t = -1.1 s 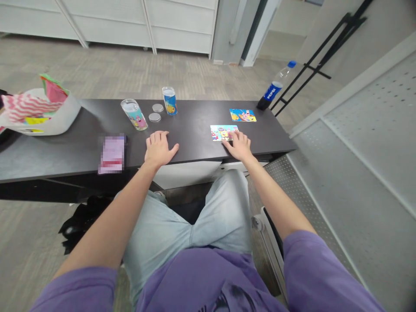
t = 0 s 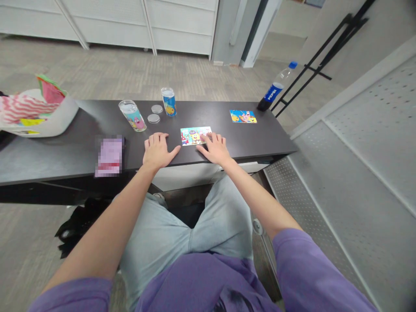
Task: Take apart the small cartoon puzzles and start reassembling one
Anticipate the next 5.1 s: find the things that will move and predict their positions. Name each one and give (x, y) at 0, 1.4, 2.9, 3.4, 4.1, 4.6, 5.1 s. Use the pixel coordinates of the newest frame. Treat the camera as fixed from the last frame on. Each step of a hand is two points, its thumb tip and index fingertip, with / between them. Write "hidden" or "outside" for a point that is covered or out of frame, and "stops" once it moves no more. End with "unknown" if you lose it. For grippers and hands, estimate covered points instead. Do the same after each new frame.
light turquoise cartoon puzzle: (196, 136) (196, 136) (245, 134) stops
blue cartoon puzzle: (243, 116) (243, 116) hidden (188, 136) stops
left hand: (179, 146)/(171, 134) (178, 146)/(168, 135) (180, 148)/(172, 137) (179, 147)/(170, 137) (183, 144)/(174, 131) (182, 141)/(179, 136) (176, 128)/(180, 126)

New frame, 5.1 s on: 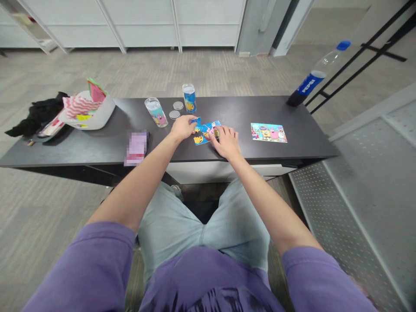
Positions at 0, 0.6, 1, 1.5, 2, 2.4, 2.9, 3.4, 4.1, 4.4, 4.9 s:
left hand: (195, 125)/(199, 123) (193, 120)/(194, 120) (191, 122)/(192, 124) (189, 121)/(189, 123) (186, 124)/(183, 128) (184, 128)/(184, 127) (192, 136)/(187, 132) unknown

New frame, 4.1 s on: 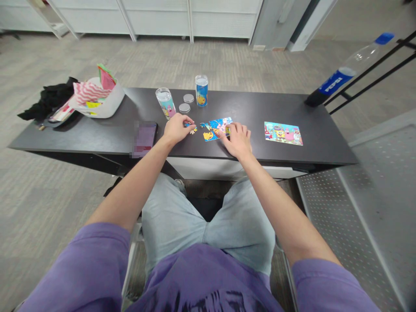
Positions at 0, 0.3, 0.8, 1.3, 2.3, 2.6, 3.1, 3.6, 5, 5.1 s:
left hand: (193, 127)/(191, 126) (195, 131)/(193, 129) (202, 125)/(202, 124) (194, 121)/(194, 121) (194, 124)/(191, 123) (192, 125)/(192, 124) (198, 139)/(198, 138) (194, 133)/(197, 130) (210, 136)/(206, 131) (212, 139)/(208, 134)
right hand: (220, 132)/(224, 129) (220, 132)/(225, 128) (220, 132)/(225, 128) (219, 132)/(224, 129) (201, 130)/(200, 124) (213, 127)/(211, 123) (210, 128)/(208, 125) (212, 122)/(208, 122) (219, 136)/(221, 126) (219, 135)/(222, 126)

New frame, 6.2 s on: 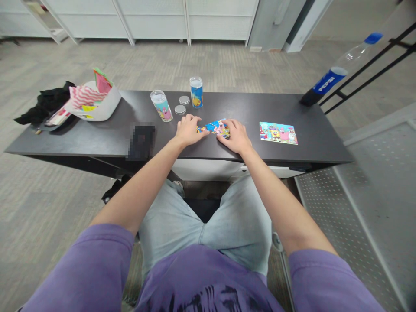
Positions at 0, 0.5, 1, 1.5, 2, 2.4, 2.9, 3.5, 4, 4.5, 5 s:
left hand: (206, 132)/(201, 122) (213, 134)/(213, 127) (214, 131)/(215, 119) (215, 126)/(212, 118) (217, 130)/(215, 121) (218, 131)/(216, 121) (216, 129)/(215, 122) (213, 118)/(213, 118) (215, 134)/(212, 128) (207, 122)/(208, 120) (204, 126)/(209, 122)
right hand: (219, 137)/(220, 122) (221, 134)/(228, 126) (220, 135)/(228, 125) (219, 135)/(226, 125) (221, 136)/(223, 121) (223, 136)/(222, 121) (219, 136)/(223, 125) (222, 133)/(223, 126) (221, 133)/(221, 127) (219, 133)/(223, 124) (223, 132)/(223, 127)

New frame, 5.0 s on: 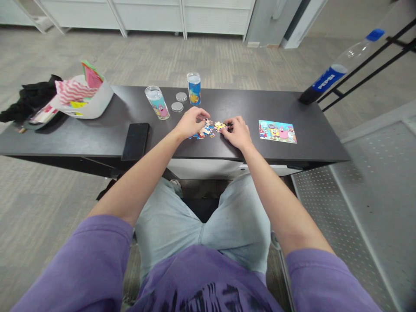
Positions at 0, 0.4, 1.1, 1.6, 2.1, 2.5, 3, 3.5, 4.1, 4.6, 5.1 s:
left hand: (202, 124)/(207, 120) (202, 139)/(192, 122) (213, 135)/(203, 119) (214, 137)/(203, 121) (215, 136)/(203, 120) (214, 135)/(202, 121) (214, 135)/(202, 121) (207, 129)/(205, 122) (204, 129)/(200, 120) (207, 132)/(210, 128) (203, 138)/(187, 119)
right hand: (222, 130)/(222, 126) (222, 130)/(222, 127) (219, 130)/(219, 125) (216, 131)/(217, 123) (212, 122)/(211, 117) (214, 122)/(212, 121) (213, 124)/(211, 121) (211, 125)/(210, 118) (219, 124)/(219, 120) (223, 135)/(226, 129) (232, 139)/(233, 135)

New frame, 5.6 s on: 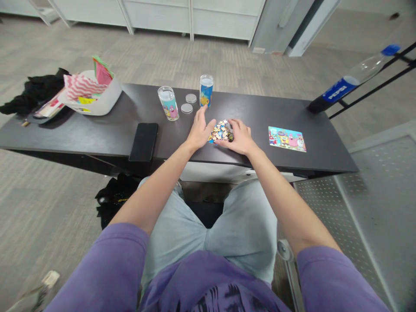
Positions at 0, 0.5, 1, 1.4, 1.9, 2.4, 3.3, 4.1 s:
blue cartoon puzzle: (221, 133) (216, 129) (215, 129) (211, 129) stops
blue cartoon puzzle can: (206, 91) (206, 91) (206, 91) (206, 91) (206, 91) (206, 91) (204, 91) (195, 113)
left hand: (218, 120)/(210, 106) (210, 111)/(205, 104) (207, 123)/(208, 116) (209, 130)/(205, 122) (209, 132)/(208, 123) (212, 125)/(213, 121) (209, 103)/(199, 82) (203, 120)/(190, 113)
right hand: (214, 141)/(224, 121) (209, 132)/(215, 124) (212, 133)/(217, 123) (211, 134)/(216, 124) (211, 133)/(215, 121) (213, 133)/(215, 128) (211, 130)/(214, 131) (219, 122)/(225, 130)

